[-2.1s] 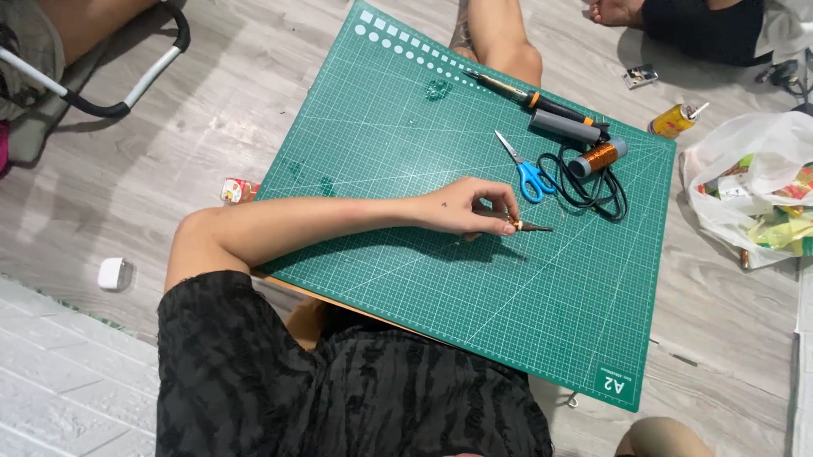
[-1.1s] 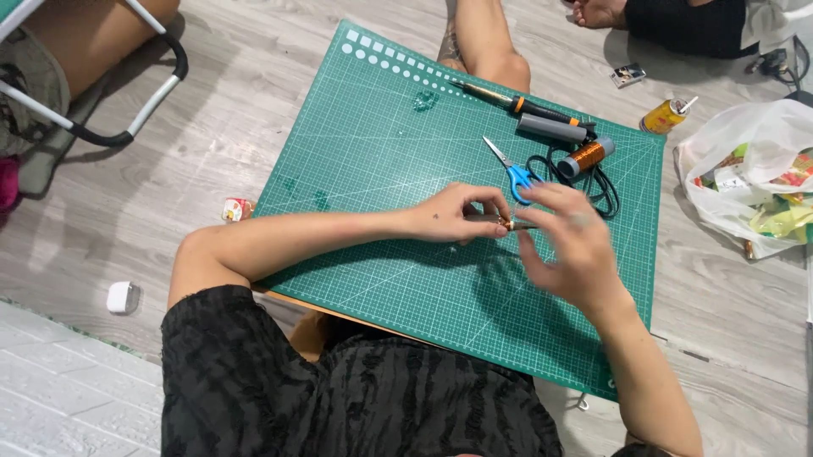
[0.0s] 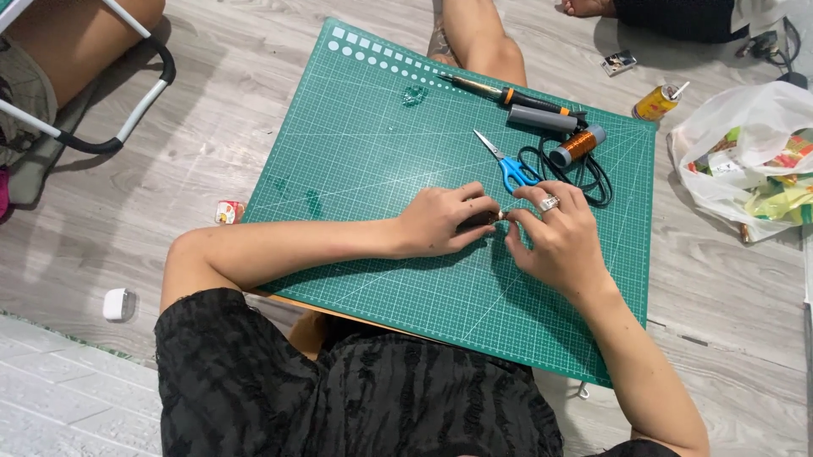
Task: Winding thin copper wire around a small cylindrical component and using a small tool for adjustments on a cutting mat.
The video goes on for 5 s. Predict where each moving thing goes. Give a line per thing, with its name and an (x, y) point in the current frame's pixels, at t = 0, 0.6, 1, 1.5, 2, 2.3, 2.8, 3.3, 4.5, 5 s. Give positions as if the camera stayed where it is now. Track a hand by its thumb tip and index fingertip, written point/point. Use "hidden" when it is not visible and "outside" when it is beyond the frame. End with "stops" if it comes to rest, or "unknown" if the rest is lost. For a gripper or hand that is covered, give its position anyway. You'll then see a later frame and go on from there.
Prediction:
dark screwdriver wrapped with copper wire: (485, 218) (482, 217) (482, 217) (480, 217) (482, 211) (486, 217) (483, 213) (485, 213) (450, 140) (435, 126)
left hand: (492, 227)/(494, 211) (493, 225)/(493, 209) (494, 225)/(494, 212) (492, 224)/(493, 208) (494, 219)/(493, 203) (496, 226)/(496, 209) (494, 220)/(496, 205) (494, 223)/(498, 209) (449, 131)/(451, 133) (433, 111)/(435, 114)

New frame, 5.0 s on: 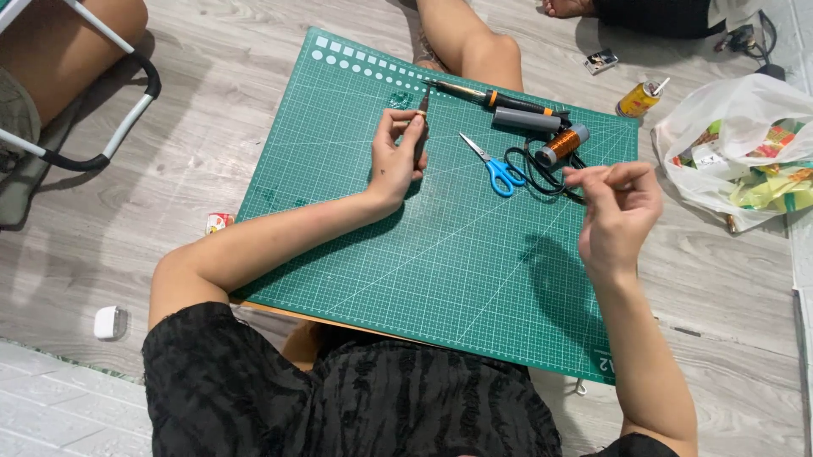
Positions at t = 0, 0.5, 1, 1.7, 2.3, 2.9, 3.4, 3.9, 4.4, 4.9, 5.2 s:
dark screwdriver wrapped with copper wire: (419, 129) (370, 83) (371, 77) (431, 126) (472, 194) (475, 212) (475, 225) (473, 212) (470, 201) (468, 192) (468, 189)
left hand: (416, 115)/(418, 118) (365, 70)/(362, 73) (368, 66)/(365, 65) (444, 131)/(445, 119) (479, 205)/(484, 188) (480, 219)/(489, 208) (484, 233)/(482, 220) (480, 220)/(483, 204) (477, 209)/(484, 190) (476, 199)/(482, 178) (477, 198)/(481, 178)
right hand: (586, 173)/(614, 187) (579, 196)/(579, 153) (548, 192)/(539, 193) (539, 184)/(572, 136) (496, 206)/(486, 202) (507, 200)/(493, 198) (511, 196)/(508, 199) (496, 208)/(494, 212) (502, 207)/(491, 208) (508, 203)/(482, 199) (507, 203)/(483, 200)

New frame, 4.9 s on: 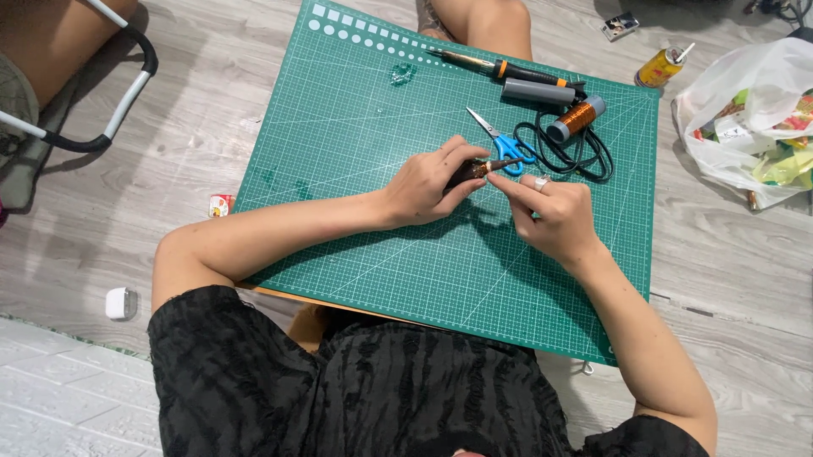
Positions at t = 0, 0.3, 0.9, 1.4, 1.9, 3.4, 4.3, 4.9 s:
dark screwdriver wrapped with copper wire: (474, 170) (475, 167) (478, 203) (477, 207) (477, 197) (482, 206) (478, 194) (478, 179)
left hand: (483, 177)/(489, 155) (484, 177)/(488, 155) (484, 212)/(495, 190) (485, 219)/(488, 199) (485, 205)/(493, 180) (492, 215)/(497, 199) (486, 197)/(493, 183) (486, 188)/(493, 166)
right hand: (517, 181)/(489, 178) (516, 181)/(490, 179) (501, 196)/(489, 189) (507, 183)/(509, 187) (498, 191)/(504, 194) (511, 180)/(512, 182) (500, 194)/(502, 197) (506, 197)/(495, 196)

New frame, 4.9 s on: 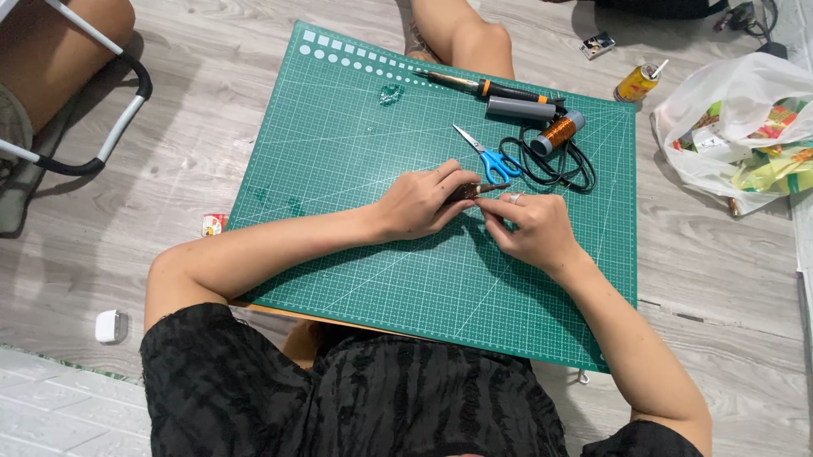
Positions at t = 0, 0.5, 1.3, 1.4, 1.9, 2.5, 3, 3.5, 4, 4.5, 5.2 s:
dark screwdriver wrapped with copper wire: (464, 192) (469, 224) (462, 193) (463, 194) (465, 219) (461, 192) (467, 217) (465, 216) (463, 192) (468, 222) (461, 188)
left hand: (472, 200)/(478, 179) (475, 231)/(485, 215) (470, 202)/(477, 179) (470, 204)/(478, 183) (472, 229)/(483, 212) (468, 200)/(477, 175) (473, 225)/(484, 205) (472, 226)/(482, 202) (471, 204)/(477, 182) (472, 237)/(491, 206) (469, 199)/(475, 170)
right hand: (491, 208)/(480, 208) (494, 195)/(485, 193) (486, 208)/(480, 208) (485, 210)/(478, 210) (492, 201)/(491, 201) (488, 204)/(480, 207) (495, 199)/(479, 196) (493, 196)/(495, 199) (491, 210)/(483, 211) (495, 196)/(495, 200) (485, 208)/(478, 209)

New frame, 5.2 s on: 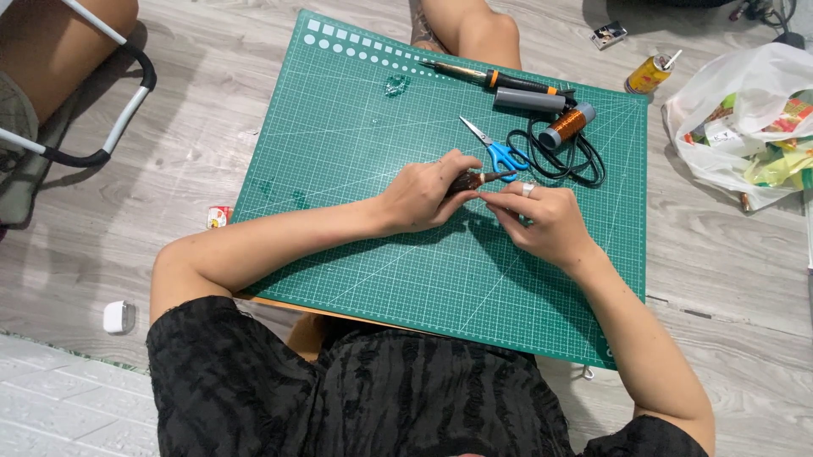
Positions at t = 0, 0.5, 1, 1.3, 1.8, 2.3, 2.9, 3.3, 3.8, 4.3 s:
dark screwdriver wrapped with copper wire: (467, 182) (473, 219) (472, 201) (467, 190) (474, 234) (474, 223) (473, 216) (474, 211) stops
left hand: (476, 193)/(482, 163) (476, 230)/(497, 200) (480, 208)/(490, 188) (477, 199)/(484, 178) (476, 247)/(486, 229) (479, 235)/(495, 210) (477, 228)/(492, 199) (481, 221)/(485, 200) (484, 221)/(487, 209) (484, 210)/(487, 204)
right hand: (492, 202)/(484, 203) (501, 192)/(503, 192) (493, 206)/(496, 209) (495, 205)/(488, 204) (492, 202)/(500, 204) (498, 200)/(514, 211) stops

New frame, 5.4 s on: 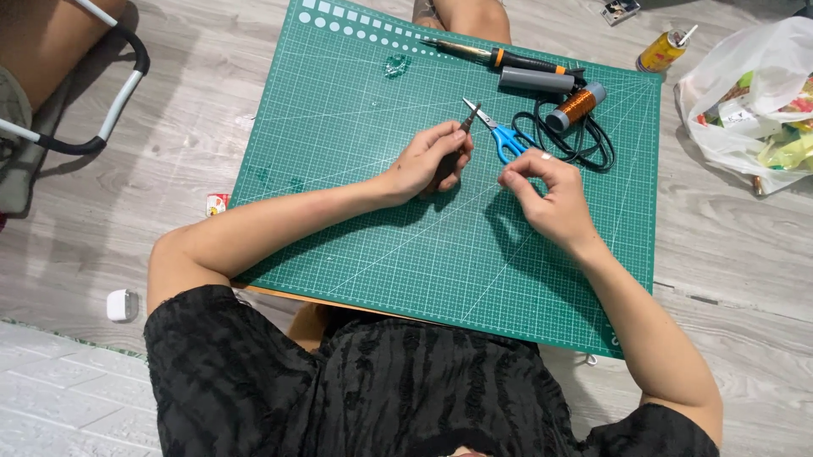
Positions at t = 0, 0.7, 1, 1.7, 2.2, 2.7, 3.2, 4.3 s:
dark screwdriver wrapped with copper wire: (456, 143) (433, 132) stops
left hand: (458, 131)/(468, 149) (432, 101)/(444, 114) (431, 103)/(443, 113) (430, 101)/(441, 112) (438, 105)/(448, 116) stops
right hand: (505, 174)/(500, 185) (465, 231)/(457, 247) (517, 188)/(497, 186) (534, 149)/(541, 120) (471, 186)/(460, 179) (459, 217)/(446, 224) (512, 205)/(492, 220) (481, 187)/(459, 181)

